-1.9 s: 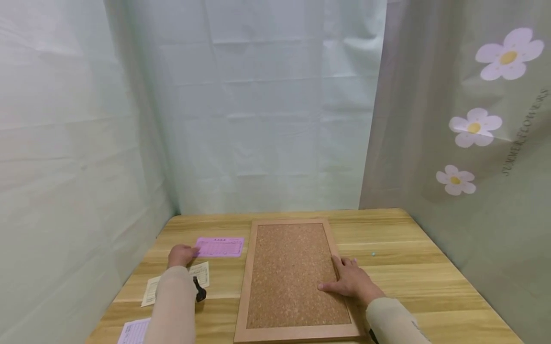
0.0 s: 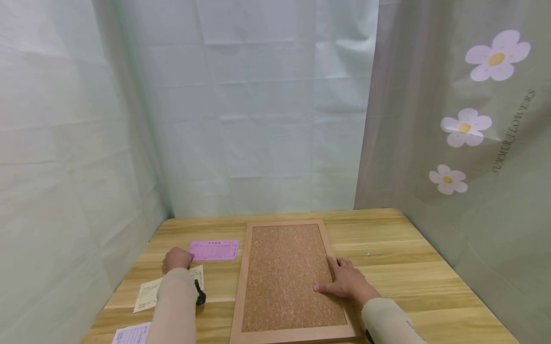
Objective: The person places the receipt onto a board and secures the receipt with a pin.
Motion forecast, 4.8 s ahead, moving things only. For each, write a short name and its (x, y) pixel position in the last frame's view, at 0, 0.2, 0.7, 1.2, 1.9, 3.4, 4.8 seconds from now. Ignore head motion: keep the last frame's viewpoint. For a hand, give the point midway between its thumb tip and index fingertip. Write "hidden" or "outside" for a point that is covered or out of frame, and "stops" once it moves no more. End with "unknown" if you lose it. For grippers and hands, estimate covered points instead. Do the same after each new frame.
pink paper receipt: (214, 250) (214, 250) (213, 249) (213, 246) (206, 240) (233, 216) (269, 224)
left hand: (177, 259) (177, 259) (179, 256) (179, 257) (172, 245) (198, 224) (236, 229)

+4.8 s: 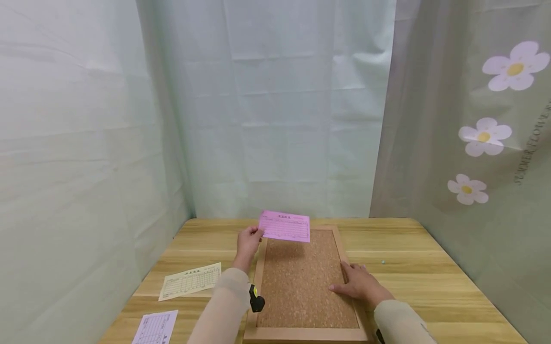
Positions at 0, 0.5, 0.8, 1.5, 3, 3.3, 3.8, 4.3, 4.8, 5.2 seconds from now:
pink paper receipt: (284, 226) (292, 229) (295, 232) (302, 240) (303, 248) (303, 250) stops
left hand: (253, 230) (261, 232) (265, 236) (272, 241) (273, 249) (271, 248) (269, 247) (267, 245) (271, 249) (271, 250)
right hand: (327, 275) (327, 266) (325, 260) (317, 256) (306, 267) (306, 268) unknown

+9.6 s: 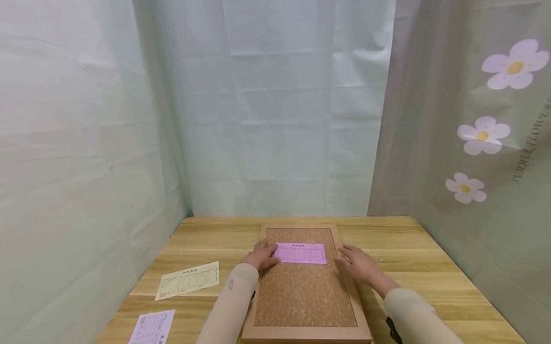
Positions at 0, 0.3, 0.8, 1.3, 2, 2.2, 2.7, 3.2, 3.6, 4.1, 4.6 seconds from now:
right hand: (330, 254) (340, 249) (357, 248) (368, 253) (370, 264) (369, 267) (369, 272) (368, 277) (366, 284) stops

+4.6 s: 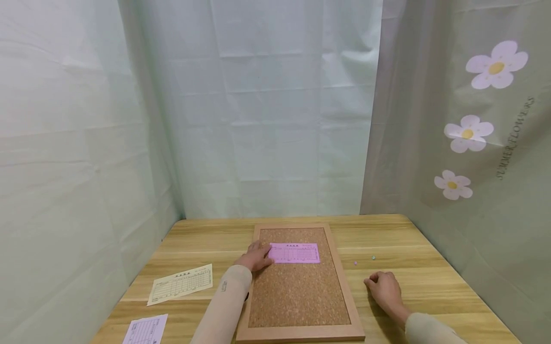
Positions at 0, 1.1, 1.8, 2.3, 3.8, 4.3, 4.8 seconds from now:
right hand: (361, 282) (360, 283) (359, 282) (360, 282) (355, 279) (354, 279) (352, 274)

